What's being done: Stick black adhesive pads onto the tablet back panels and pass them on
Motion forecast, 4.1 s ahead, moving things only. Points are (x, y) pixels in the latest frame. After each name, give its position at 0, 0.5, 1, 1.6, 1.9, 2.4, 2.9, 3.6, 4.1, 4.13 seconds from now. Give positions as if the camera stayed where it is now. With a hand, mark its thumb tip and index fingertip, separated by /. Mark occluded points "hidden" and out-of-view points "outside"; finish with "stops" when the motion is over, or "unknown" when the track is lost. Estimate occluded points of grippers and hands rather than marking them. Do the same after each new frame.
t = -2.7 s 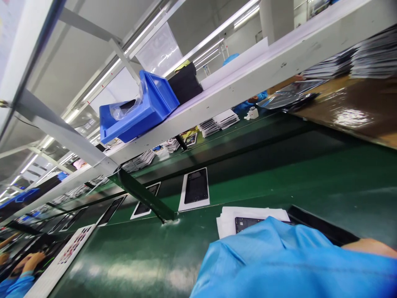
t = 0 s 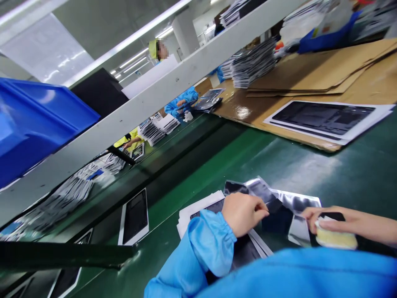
yellow and white wiping pad: (335, 235) (290, 219) (257, 207) (222, 207) (222, 208) (223, 207) (224, 208) (222, 210) stops
black adhesive pad: (265, 196) (209, 205) (211, 214) stops
clear backing film with black pads: (300, 227) (269, 197) stops
left hand: (267, 214)/(267, 214) (196, 203)/(199, 205) (198, 211)/(199, 214) (201, 213)/(203, 216) (202, 213)/(204, 216) (202, 212)/(204, 215) (203, 213)/(204, 215) (204, 217)/(204, 214) stops

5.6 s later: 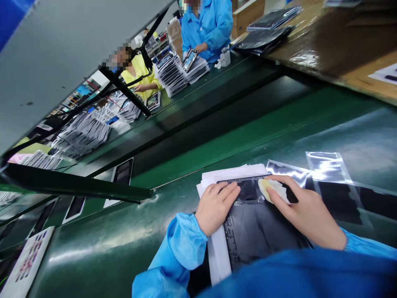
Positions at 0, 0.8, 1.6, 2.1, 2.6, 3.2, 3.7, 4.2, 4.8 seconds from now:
yellow and white wiping pad: (273, 190) (277, 185) (312, 189) (298, 207) (296, 229) (333, 187) (316, 219) (303, 243) outside
black tablet back panel on white sheet: (263, 227) (263, 227) (263, 227) (263, 227) (258, 222) (298, 198) (232, 135) (251, 146) (251, 146)
black tablet back panel on white sheet: hidden hidden hidden hidden hidden (237, 246) (237, 246) (251, 225) (270, 240)
black adhesive pad: (249, 191) (249, 191) (249, 191) (249, 191) (253, 192) (283, 147) hidden hidden hidden
left hand: (231, 198)/(240, 189) (220, 206)/(240, 201) (262, 205)/(269, 194) (239, 177)/(238, 179) (252, 179)/(255, 180) (242, 175)/(230, 156) (207, 133)/(202, 131) unknown
right hand: (272, 191)/(267, 181) (271, 185)/(268, 177) (324, 183)/(308, 180) (305, 199)/(286, 188) (297, 218)/(278, 206) (349, 175)/(325, 159) unknown

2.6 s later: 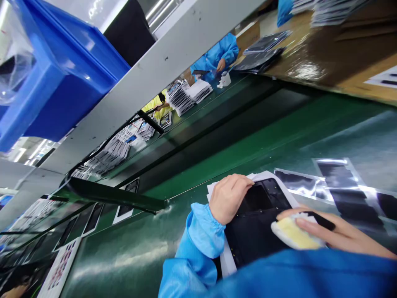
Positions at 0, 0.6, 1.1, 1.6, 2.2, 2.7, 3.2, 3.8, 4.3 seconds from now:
yellow and white wiping pad: (298, 233) (323, 189) (317, 223) (313, 250) outside outside outside outside (330, 251)
black tablet back panel on white sheet: (261, 225) (285, 199) (234, 148) (243, 157) stops
black tablet back panel on white sheet: hidden (243, 249) (243, 249) (257, 231) (274, 248) stops
black adhesive pad: (256, 199) (277, 156) hidden hidden hidden hidden hidden hidden hidden
black adhesive pad: hidden hidden hidden hidden hidden (377, 207) (361, 190) (395, 223) (306, 217)
clear backing film with black pads: (347, 194) (347, 194) (347, 194) (347, 194) (347, 194) (349, 190) (338, 177) hidden hidden
left hand: (251, 186)/(255, 186) (243, 182)/(233, 166) (213, 146)/(209, 145) unknown
right hand: (295, 221)/(281, 211) (332, 178)/(314, 165) unknown

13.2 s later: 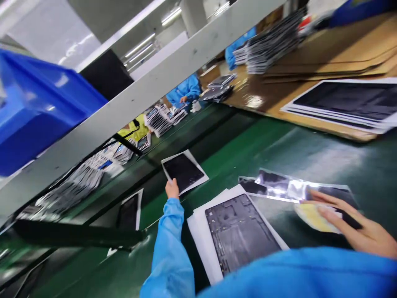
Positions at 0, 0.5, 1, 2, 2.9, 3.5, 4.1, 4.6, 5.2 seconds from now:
yellow and white wiping pad: hidden (301, 211) (291, 207) (318, 222) (262, 219) (251, 198) (246, 204) stops
black tablet back panel on white sheet: (184, 171) (170, 186) stops
black adhesive pad: hidden (278, 181) (276, 181) (262, 171) (242, 213) (232, 208) stops
left hand: (178, 173)/(179, 176) (269, 190)/(267, 174) (284, 193)/(270, 175) (258, 167)/(262, 165) (227, 211)/(231, 207) (217, 210)/(221, 205) stops

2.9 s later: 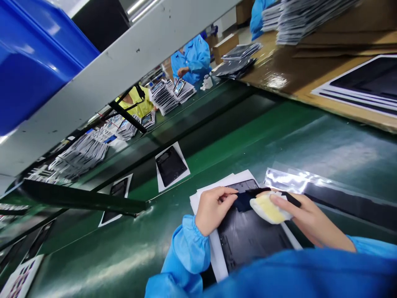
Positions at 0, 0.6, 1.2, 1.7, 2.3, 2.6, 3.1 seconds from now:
yellow and white wiping pad: (270, 207) (261, 186) (253, 190) stops
black adhesive pad: (249, 199) (237, 192) (235, 194) stops
left hand: (232, 195)/(237, 192) (221, 193)/(225, 188) stops
right hand: (271, 197)/(261, 189) (259, 185)/(254, 178) (253, 192)/(249, 182) (253, 192)/(248, 182) (253, 192)/(248, 182) stops

